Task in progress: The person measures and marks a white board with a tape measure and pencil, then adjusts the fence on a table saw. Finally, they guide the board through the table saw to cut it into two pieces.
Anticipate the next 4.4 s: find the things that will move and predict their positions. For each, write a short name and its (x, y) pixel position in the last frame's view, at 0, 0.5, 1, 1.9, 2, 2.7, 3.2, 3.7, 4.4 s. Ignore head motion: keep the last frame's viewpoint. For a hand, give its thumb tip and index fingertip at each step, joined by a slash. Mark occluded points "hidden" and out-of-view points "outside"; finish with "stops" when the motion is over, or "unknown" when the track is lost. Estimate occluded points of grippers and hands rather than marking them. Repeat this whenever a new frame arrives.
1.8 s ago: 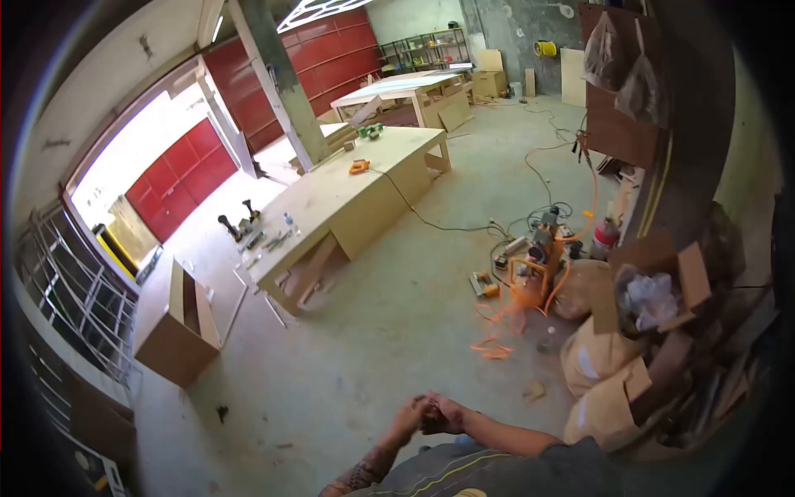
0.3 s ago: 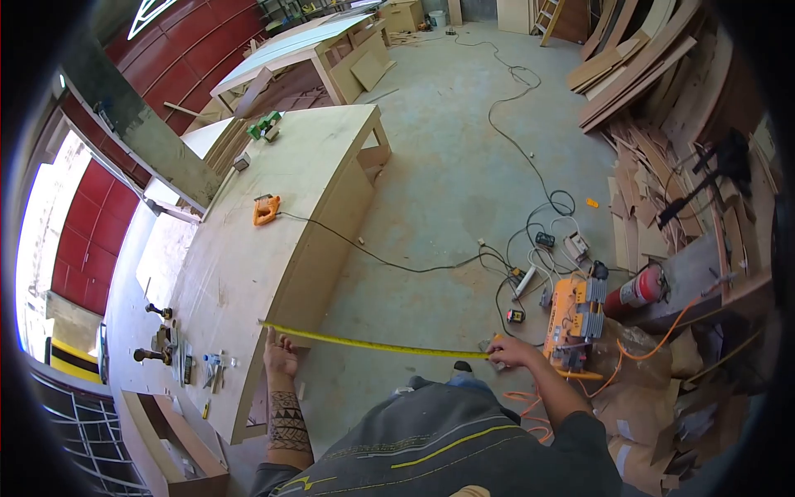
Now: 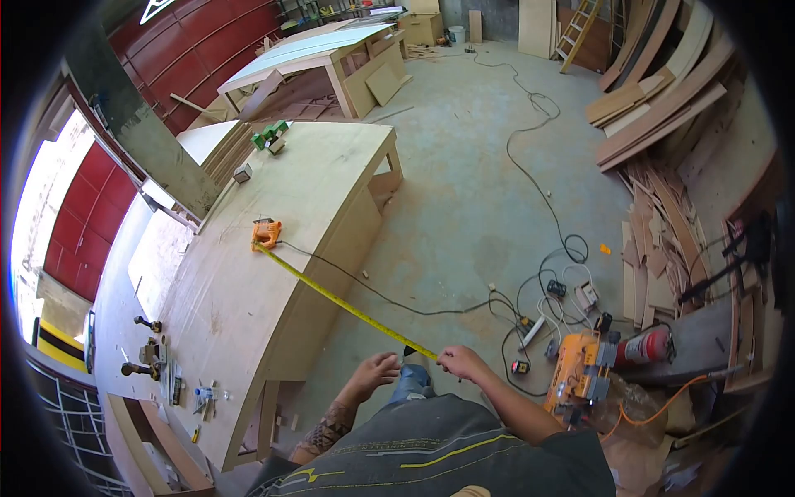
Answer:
tape measure with yellow blade: (446, 362) (438, 251) (469, 171) (439, 75) (438, 70) (447, 52) (436, 38) (419, 27) (418, 17)
left hand: (392, 355)/(397, 356) (418, 239)/(419, 249) (368, 150)/(370, 154) (409, 64)/(412, 68) (418, 61)/(420, 64) (403, 40)/(404, 42) (388, 35)/(389, 36) (407, 25)/(408, 27) (374, 24)/(375, 25)
right hand: (439, 360)/(440, 362) (434, 254)/(440, 261) (465, 172)/(464, 176) (437, 78)/(439, 81) (436, 72)/(438, 76) (447, 55)/(448, 59) (440, 44)/(440, 47) (418, 26)/(419, 29) (418, 17)/(419, 19)

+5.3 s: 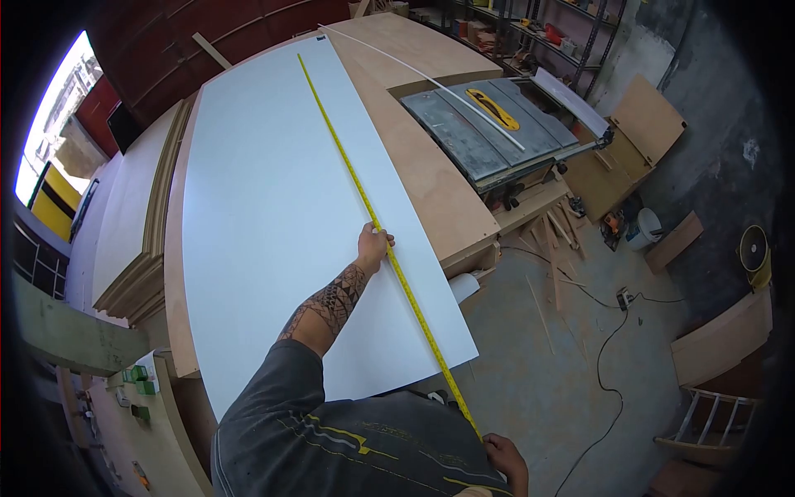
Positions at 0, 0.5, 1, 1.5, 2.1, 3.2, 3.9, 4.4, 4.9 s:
tape measure with yellow blade: (488, 446) (482, 462) (452, 364) (423, 312) (463, 330) (487, 367) (484, 369) (482, 371) (488, 367)
left hand: (385, 232)/(383, 227) (380, 204)/(375, 199) (399, 228)/(401, 229) (340, 337)/(343, 328) (360, 435)/(359, 433) (408, 435)/(410, 432) (399, 433)/(394, 427) (402, 431)/(397, 425) (401, 424)/(395, 417)
right hand: (485, 445)/(480, 449) (484, 468)/(480, 467) (452, 351)/(444, 357) (420, 295)/(412, 302) (459, 322)/(459, 328) (486, 364)/(487, 364) stops

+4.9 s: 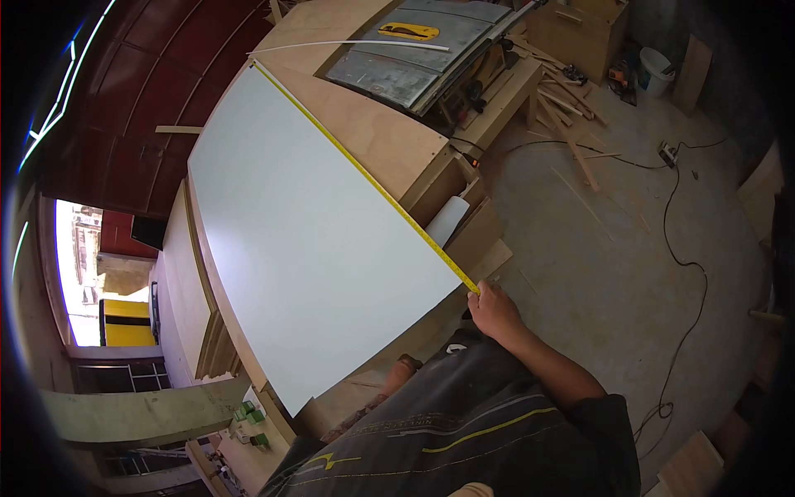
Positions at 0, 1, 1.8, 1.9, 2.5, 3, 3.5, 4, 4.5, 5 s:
tape measure with yellow blade: (479, 293) (485, 297) (486, 296) (486, 296) (488, 297) (488, 298) (487, 296) (488, 297) (484, 293) (472, 278)
orange pencil: hidden (328, 183) (343, 167) (343, 167) (342, 167) (342, 166) (344, 167) (343, 167) (322, 172) (338, 236)
left hand: (423, 373)/(419, 367) (342, 177)/(344, 176) (354, 168)/(354, 169) (354, 168)/(353, 169) (354, 169)/(353, 169) (353, 168)/(353, 169) (355, 168)/(355, 170) (354, 169)/(354, 171) (332, 170)/(334, 173) (351, 230)/(354, 229)
right hand: (472, 294)/(482, 292) (480, 295)/(487, 294) (481, 295)/(488, 294) (482, 295)/(487, 293) (483, 295)/(489, 293) (482, 295)/(489, 294) (483, 296)/(489, 295) (483, 296)/(489, 295) (478, 293)/(486, 291) (466, 277)/(473, 278)

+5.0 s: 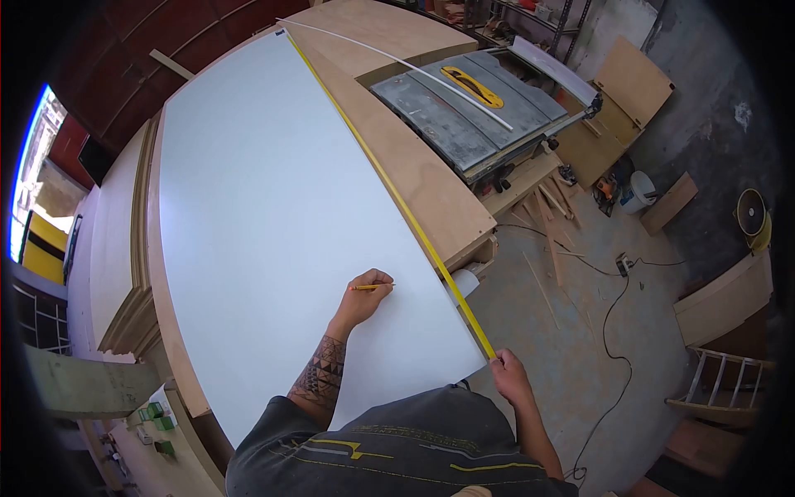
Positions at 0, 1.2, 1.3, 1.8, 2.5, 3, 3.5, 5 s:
tape measure with yellow blade: (497, 360) (505, 404) (506, 401) (492, 350) (492, 372) (495, 371) (495, 372) outside
orange pencil: (369, 287) (398, 298) (403, 298) (441, 293) (419, 264) (417, 266) (417, 265) hidden
left hand: (390, 286)/(389, 284) (416, 298)/(416, 295) (420, 298)/(421, 293) (451, 284)/(452, 283) (424, 252)/(424, 249) (424, 251)/(426, 249) (428, 249)/(427, 249) (409, 492)/(399, 480)
right hand: (494, 359)/(495, 360) (503, 402)/(499, 404) (504, 398)/(500, 400) (490, 348)/(491, 346) (490, 371)/(491, 367) (490, 371)/(490, 366) (487, 370)/(488, 365) (399, 472)/(396, 465)

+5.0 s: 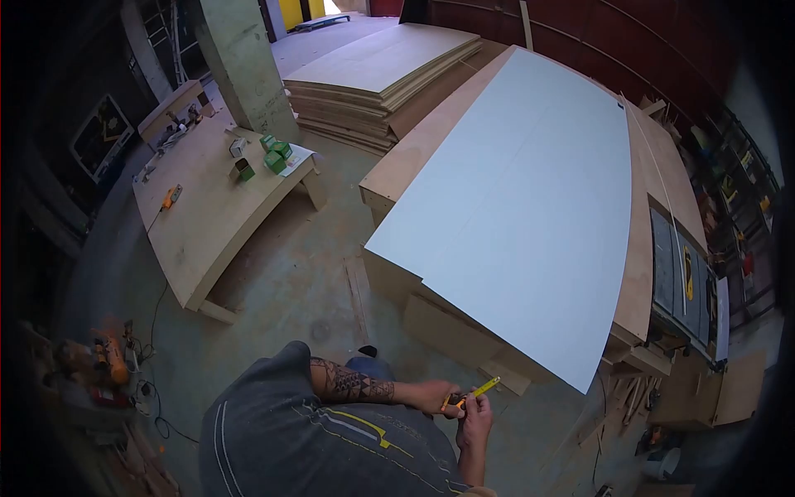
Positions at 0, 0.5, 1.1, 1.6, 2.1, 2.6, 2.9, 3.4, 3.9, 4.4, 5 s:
tape measure with yellow blade: (457, 400) (313, 311) (220, 255) (637, 225) stops
long thin white strip: (661, 184) (661, 184) (661, 184) (661, 184) (661, 184) (661, 184) (661, 184) (661, 184) (661, 184) (661, 184) (652, 212)
left hand: (461, 416)/(453, 402) (310, 308)/(315, 316) (224, 250)/(220, 260) (231, 268)/(227, 271) (309, 336)/(306, 339) (362, 376)/(357, 371) (404, 392)/(400, 386) (501, 416)/(498, 410) (569, 433)/(566, 425) (650, 403)/(646, 395) (686, 309)/(677, 301)
right hand: (471, 396)/(470, 390) (320, 300)/(336, 302) (365, 352)/(375, 361) (351, 334)/(364, 343) (350, 383)/(354, 387) (387, 491)/(382, 488) (409, 473)/(404, 471) outside (555, 495)/outside (640, 441)/(635, 442) (665, 387)/(661, 389)

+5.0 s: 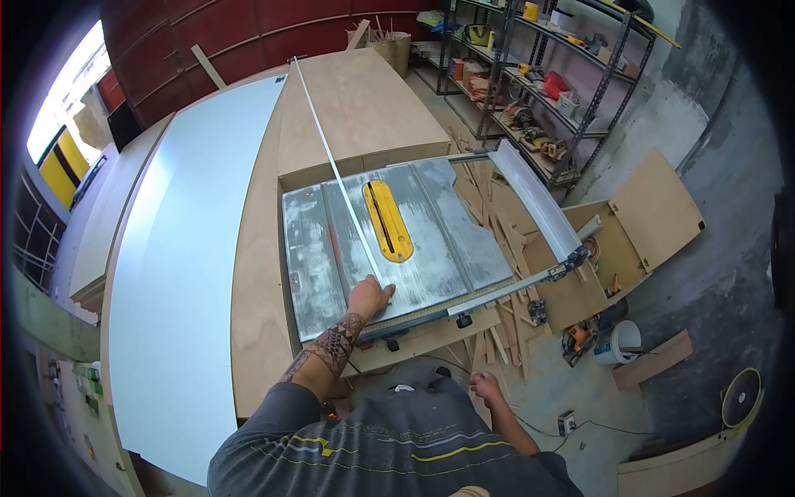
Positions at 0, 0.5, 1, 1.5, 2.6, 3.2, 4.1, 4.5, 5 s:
long thin white strip: (334, 169) (300, 128) (287, 138) stops
orange and black tape measure: (328, 411) (328, 411) (328, 411) (328, 411) (328, 411) (322, 404) (312, 439) (326, 434) hidden
table saw fence: (538, 199) (538, 199) (538, 196) (532, 191) (520, 198) (519, 199) (515, 196) (513, 199) (521, 203)
left hand: (392, 287)/(371, 287) (228, 198)/(218, 202) (343, 286)/(328, 274) (351, 300)/(342, 284) (371, 362)/(367, 355) (320, 397)/(329, 408) (297, 431)/(305, 426) (320, 418)/(334, 421) (337, 401)/(346, 411)
right hand: (472, 373)/(471, 375) (503, 276)/(490, 269) (504, 287)/(492, 281) (457, 326)/(452, 325) (461, 324)/(458, 325) (457, 322)/(458, 322) (455, 321)/(452, 324) (457, 322)/(454, 324) (452, 321)/(458, 320)

